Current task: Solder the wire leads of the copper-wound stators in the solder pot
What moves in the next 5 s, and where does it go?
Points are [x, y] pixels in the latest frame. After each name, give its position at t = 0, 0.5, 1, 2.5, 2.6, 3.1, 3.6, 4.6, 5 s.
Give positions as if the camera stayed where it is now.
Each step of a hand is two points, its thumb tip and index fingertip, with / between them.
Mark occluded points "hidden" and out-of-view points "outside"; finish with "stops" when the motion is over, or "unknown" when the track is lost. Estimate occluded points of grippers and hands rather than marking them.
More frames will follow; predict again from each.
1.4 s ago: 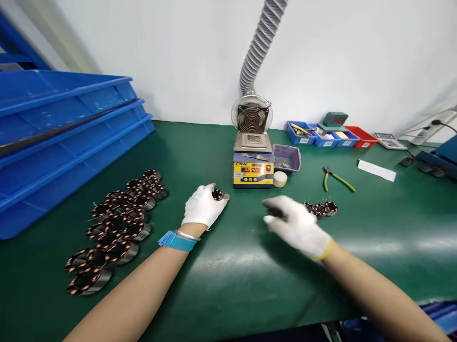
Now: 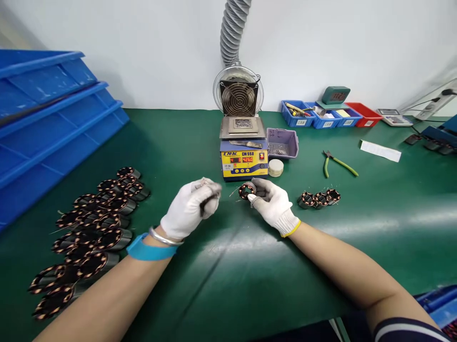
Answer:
copper-wound stator: [247, 191] [247, 191] [246, 193] [233, 102] [233, 99] [209, 169] [222, 182] [250, 115] [249, 114]
left hand: [220, 187]/[218, 199] [222, 188]/[215, 206] [221, 186]/[218, 194] [244, 197]/[246, 199] [244, 197]/[246, 199] [231, 187]/[221, 170] [235, 196]/[232, 174] [241, 195]/[236, 176] [241, 195]/[237, 177]
right hand: [248, 197]/[250, 181] [247, 196]/[250, 182] [246, 199]/[249, 183] [244, 118]/[241, 106] [244, 114]/[241, 102] [222, 167]/[228, 149] [229, 175]/[234, 174] [253, 120]/[257, 114] [253, 120]/[257, 114]

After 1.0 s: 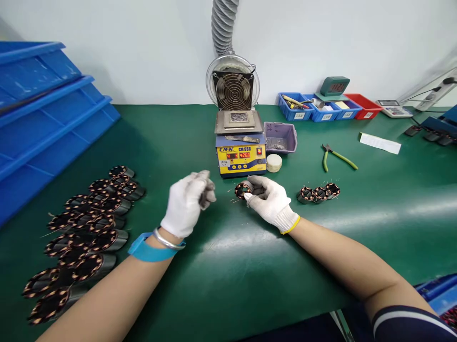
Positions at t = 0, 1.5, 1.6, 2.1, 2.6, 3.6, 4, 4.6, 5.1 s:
copper-wound stator: [243, 190] [227, 94] [226, 91] [203, 166] [217, 179] [245, 108] [245, 107] [311, 132] [348, 199]
left hand: [217, 184]/[215, 192] [241, 193]/[244, 196] [242, 193]/[244, 195] [228, 184]/[217, 166] [232, 193]/[229, 171] [239, 192]/[233, 173] [239, 192]/[234, 173] [238, 191]/[232, 174] [228, 190]/[221, 176]
right hand: [244, 196]/[247, 180] [240, 111]/[235, 99] [239, 107]/[235, 94] [218, 163]/[224, 145] [226, 172]/[231, 170] [249, 113]/[253, 107] [249, 114]/[253, 107] [316, 136]/[311, 129] [348, 192]/[343, 190]

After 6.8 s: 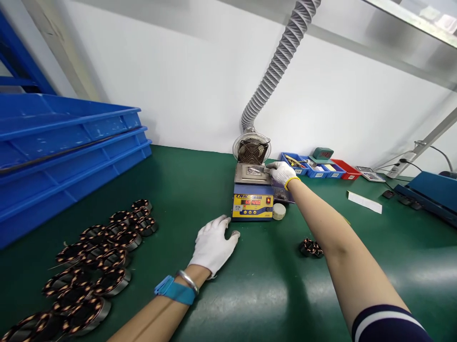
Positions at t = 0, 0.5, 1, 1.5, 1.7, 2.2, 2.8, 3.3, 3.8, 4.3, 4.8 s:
right hand: [267, 171]/[267, 168] [265, 169]/[264, 166] [267, 170]/[264, 166] [271, 173]/[266, 168] [269, 171]/[264, 166] [272, 173]/[267, 167] [272, 174]/[267, 168] [269, 167]/[269, 169] [257, 157]/[258, 157] [254, 159]/[256, 158] [270, 169]/[270, 173]

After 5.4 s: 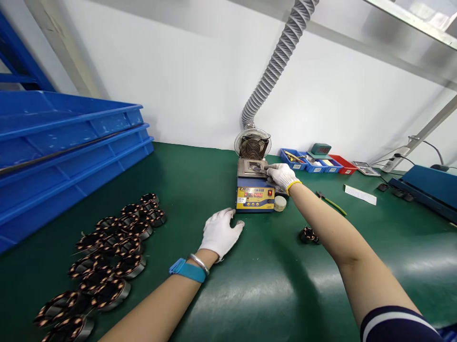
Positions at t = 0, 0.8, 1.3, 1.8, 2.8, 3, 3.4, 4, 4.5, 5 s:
copper-wound stator: [147, 210] [147, 210] [147, 210] [181, 219] [235, 234] [234, 235] [237, 232] [247, 229] stops
flat metal scraper: [261, 168] [287, 185] [263, 180] [256, 182] stops
left hand: [240, 221]/[235, 212] [240, 221]/[234, 213] [238, 218]/[233, 209] [173, 212]/[155, 210] [245, 238]/[236, 235] [252, 237]/[236, 235] [248, 235]/[243, 221] [244, 237]/[238, 244] [246, 231]/[238, 245] [243, 232]/[239, 240]
right hand: [267, 172]/[264, 169] [295, 188]/[291, 185] [280, 187]/[274, 179] [249, 252]/[239, 240] [246, 238]/[244, 229] [257, 231]/[253, 230] [246, 234]/[243, 222] [250, 233]/[250, 217] stops

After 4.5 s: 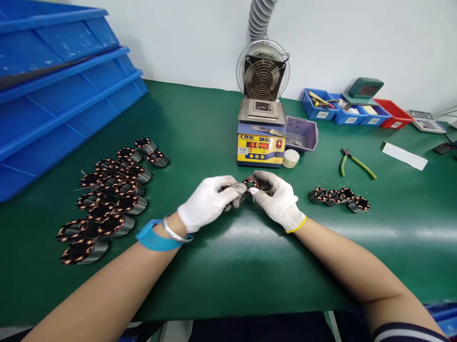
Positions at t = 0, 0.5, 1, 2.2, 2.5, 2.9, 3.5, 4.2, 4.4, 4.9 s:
copper-wound stator: [251, 185] [250, 185] [259, 175] [269, 76] [235, 140] [237, 166] [268, 77] [275, 71] [286, 78] [275, 93]
left hand: [244, 185]/[234, 198] [240, 186]/[236, 194] [237, 180]/[236, 188] [245, 174]/[244, 172] [239, 170]/[231, 153] [235, 174]/[235, 155] [243, 175]/[238, 160] [245, 176]/[242, 162] stops
right hand: [250, 190]/[253, 174] [252, 189]/[255, 173] [260, 176]/[263, 162] [266, 88]/[270, 78] [236, 139]/[242, 121] [235, 160]/[240, 164] [272, 89]/[268, 76] [276, 84]/[276, 72] [281, 85]/[283, 85] [274, 94]/[277, 92]

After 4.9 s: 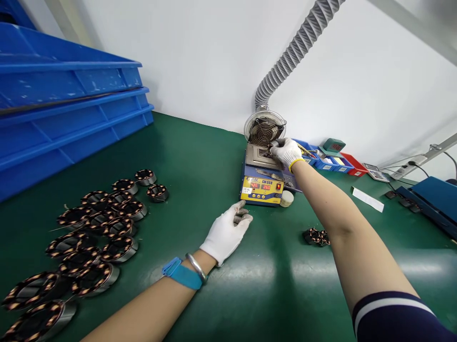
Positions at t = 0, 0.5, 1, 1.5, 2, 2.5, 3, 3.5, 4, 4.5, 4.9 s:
copper-wound stator: [275, 146] [275, 146] [291, 157] [329, 222] [326, 226] stops
copper-wound stator: [158, 193] [158, 193] [158, 193] [195, 203] [224, 211] [239, 219] [245, 225] [246, 225] [250, 219] [253, 216] [251, 215]
left hand: [249, 216]/[245, 202] [249, 216]/[245, 203] [233, 203]/[222, 187] [209, 197]/[187, 186] [232, 220]/[225, 201] [252, 230]/[241, 211] [248, 229]/[251, 212] [251, 231]/[252, 211] [251, 230]/[247, 227] [235, 204]/[234, 217] [250, 238]/[230, 251]
right hand: [273, 146]/[275, 144] [273, 146]/[275, 142] [292, 156]/[287, 149] [330, 221]/[321, 216] [243, 246]/[239, 224] [254, 221]/[250, 214] [256, 225]/[252, 216] [253, 229]/[251, 213] [255, 226]/[258, 207] [257, 221]/[259, 207] [256, 222]/[258, 208]

